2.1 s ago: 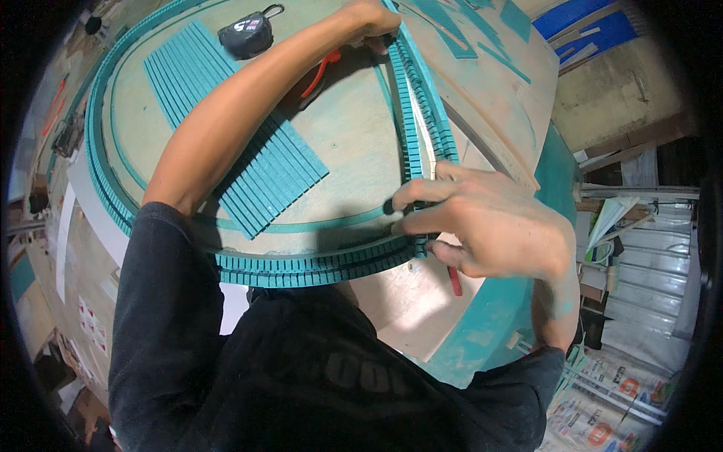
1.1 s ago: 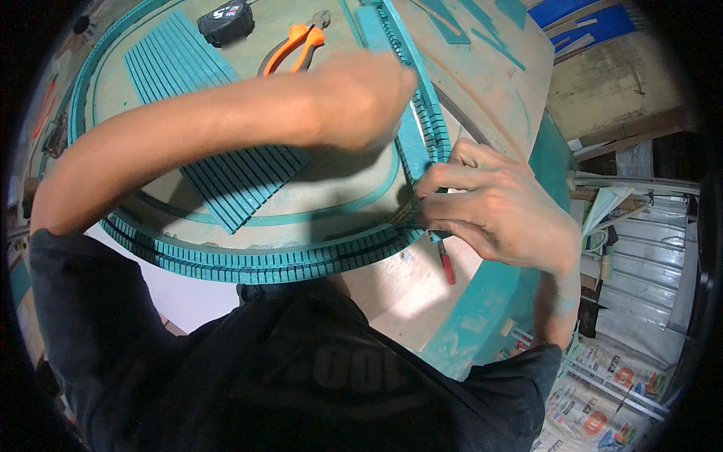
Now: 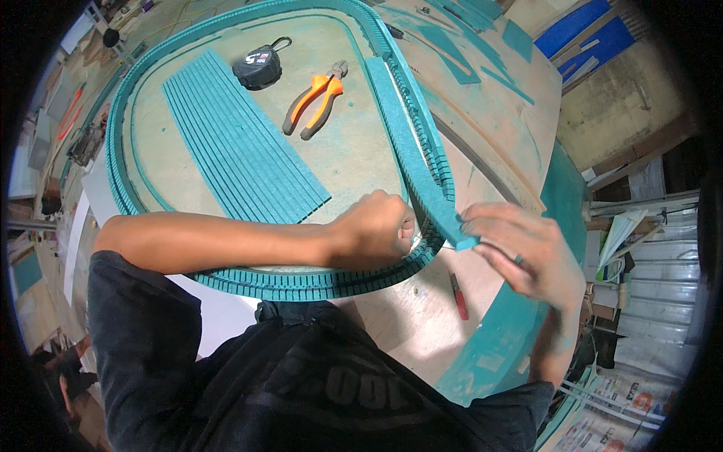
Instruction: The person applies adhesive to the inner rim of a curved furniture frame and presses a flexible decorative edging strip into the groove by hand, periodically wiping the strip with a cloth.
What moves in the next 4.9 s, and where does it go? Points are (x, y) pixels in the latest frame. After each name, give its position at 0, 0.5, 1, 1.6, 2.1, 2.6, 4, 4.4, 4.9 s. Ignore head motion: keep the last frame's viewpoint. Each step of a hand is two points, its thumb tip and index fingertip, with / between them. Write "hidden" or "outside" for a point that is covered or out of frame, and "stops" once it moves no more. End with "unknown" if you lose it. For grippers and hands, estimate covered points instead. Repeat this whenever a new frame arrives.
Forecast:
flexible slotted teal edging strip: (407, 158) (453, 128) (486, 75) (479, 20) outside (58, 276) (140, 373) (156, 319) (162, 285)
left hand: (400, 240)/(395, 240) (399, 244)/(405, 246) (402, 249)/(407, 248) (339, 64)/(341, 70) (306, 30)/(300, 69) (266, 148)/(268, 159) (184, 295)/(201, 268) (146, 297)/(160, 251) (137, 238)/(153, 208)
right hand: (484, 253)/(472, 230) (564, 125)/(547, 95) (600, 78)/(579, 51) (585, 15)/outside unknown

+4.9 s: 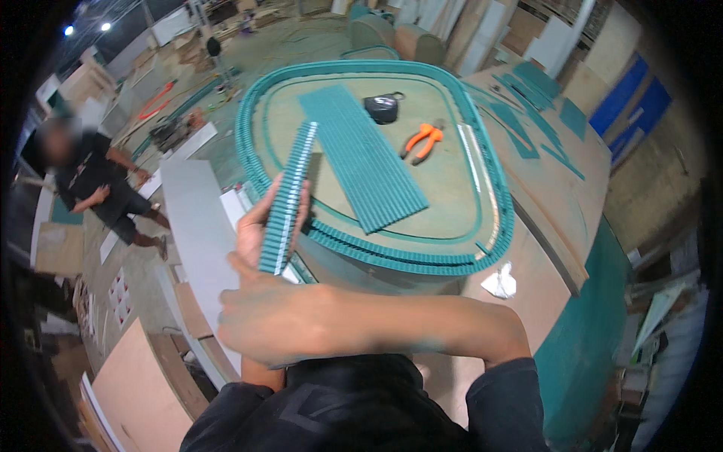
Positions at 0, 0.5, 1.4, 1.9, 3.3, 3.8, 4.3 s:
flexible slotted teal edging strip: (280, 226) (286, 203) (279, 199) (281, 197) (283, 206) (278, 202) (286, 201)
left hand: (264, 190)/(284, 176) (270, 166)/(291, 150) (265, 176)/(283, 157) (267, 173)/(286, 155) (262, 176)/(286, 156) (258, 177)/(281, 155) (268, 173)/(291, 152)
right hand: (254, 335)/(242, 329) (490, 180)/(462, 151) (482, 140)/(460, 131) (490, 155)/(467, 149) (494, 168)/(489, 165) (484, 149)/(466, 138) (494, 168)/(472, 160)

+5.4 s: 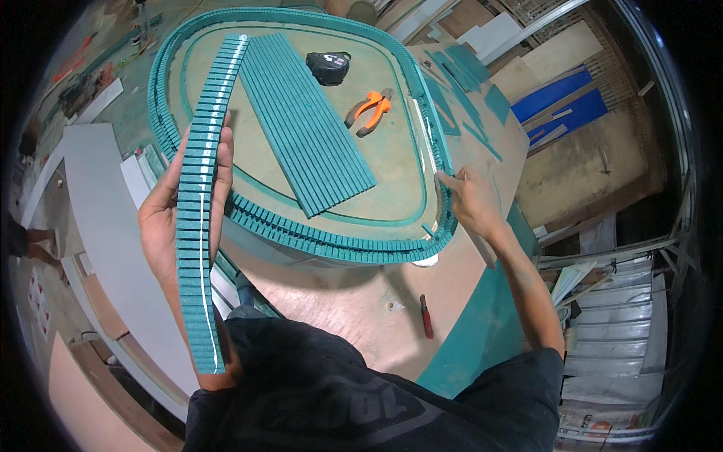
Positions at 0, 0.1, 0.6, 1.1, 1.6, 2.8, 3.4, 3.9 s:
flexible slotted teal edging strip: hidden hidden (191, 190) (185, 173) (180, 182) (182, 178) (180, 184) (266, 141)
right hand: (459, 190)/(441, 175) (459, 198)/(443, 180) (452, 222)/(454, 217) (438, 156)/(421, 133) (443, 177)/(423, 155) (456, 226)/(448, 208) (453, 242)/(451, 243) (463, 235)/(457, 224)

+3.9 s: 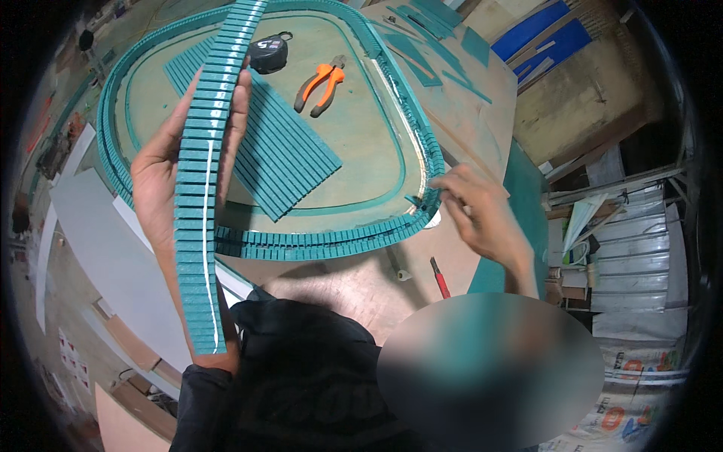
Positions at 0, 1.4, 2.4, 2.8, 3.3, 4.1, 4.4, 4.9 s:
flexible slotted teal edging strip: (199, 164) hidden (415, 160) (411, 148) (403, 146) (409, 142) (412, 136) (410, 129)
left hand: (182, 106)/(221, 74) (363, 69)/(367, 42) (390, 93)/(395, 90) (383, 92)/(387, 92) (381, 91)/(373, 97) (382, 75)/(372, 76) (390, 76)/(381, 76) (397, 86)/(369, 69)
right hand: (450, 200)/(441, 188) (349, 261)/(351, 254) (411, 247)/(445, 226) (428, 210)/(452, 193) (409, 207)/(427, 187) (407, 203)/(421, 192) (412, 203)/(426, 193) (406, 200)/(420, 189)

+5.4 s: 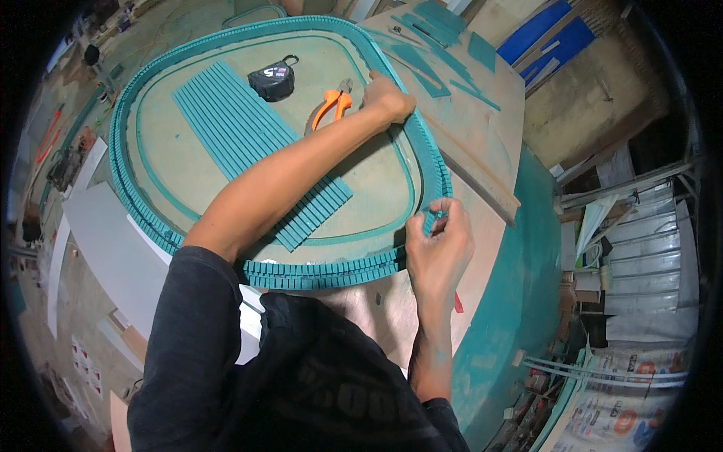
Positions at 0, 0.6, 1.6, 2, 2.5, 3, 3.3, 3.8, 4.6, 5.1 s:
flexible slotted teal edging strip: (423, 149) (424, 152) (429, 161) (426, 161) (423, 164) (424, 159) (437, 156) (425, 157) (424, 161) (419, 150)
left hand: (407, 101)/(369, 82) (402, 100)/(373, 85) (404, 102)/(379, 91) (399, 103)/(391, 104) (401, 105)/(383, 93) (401, 103)/(381, 91) (405, 136)/(391, 120) (420, 255)/(418, 220) (423, 225)/(419, 212) (424, 228)/(424, 214)
right hand: (422, 220)/(434, 210) (422, 219)/(441, 209) (423, 233)/(419, 218) (424, 234)/(416, 222) (430, 233)/(419, 223) (427, 232)/(420, 215) (448, 213)/(441, 196) (472, 231)/(472, 214) (397, 305)/(396, 295) (404, 292)/(403, 293)

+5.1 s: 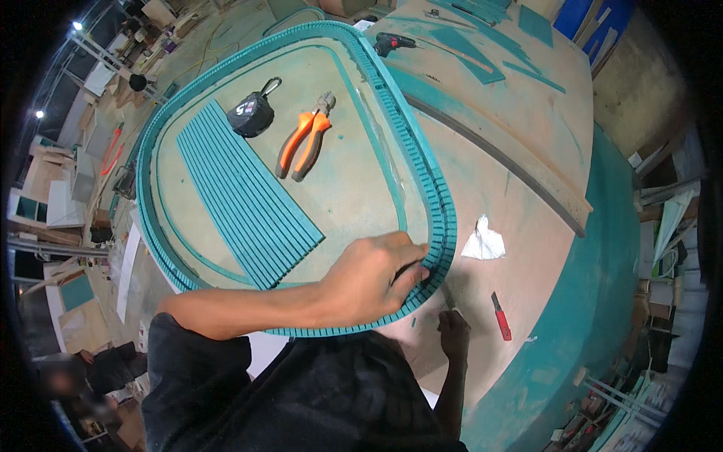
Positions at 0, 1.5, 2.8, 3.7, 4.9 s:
flexible slotted teal edging strip: (418, 169) (400, 140) (400, 140) (431, 180) (425, 177)
small teal offcut piece: (413, 322) (413, 322) (413, 322) (410, 302) (404, 305)
left hand: (418, 274)/(424, 254) (398, 265)/(417, 223) (161, 256)/(156, 238) (422, 282)/(422, 252) (418, 269)/(415, 259)
right hand: (441, 316)/(441, 316) (433, 309)/(437, 323) (409, 324)/(419, 324) (422, 314)/(422, 300) (414, 306)/(416, 294)

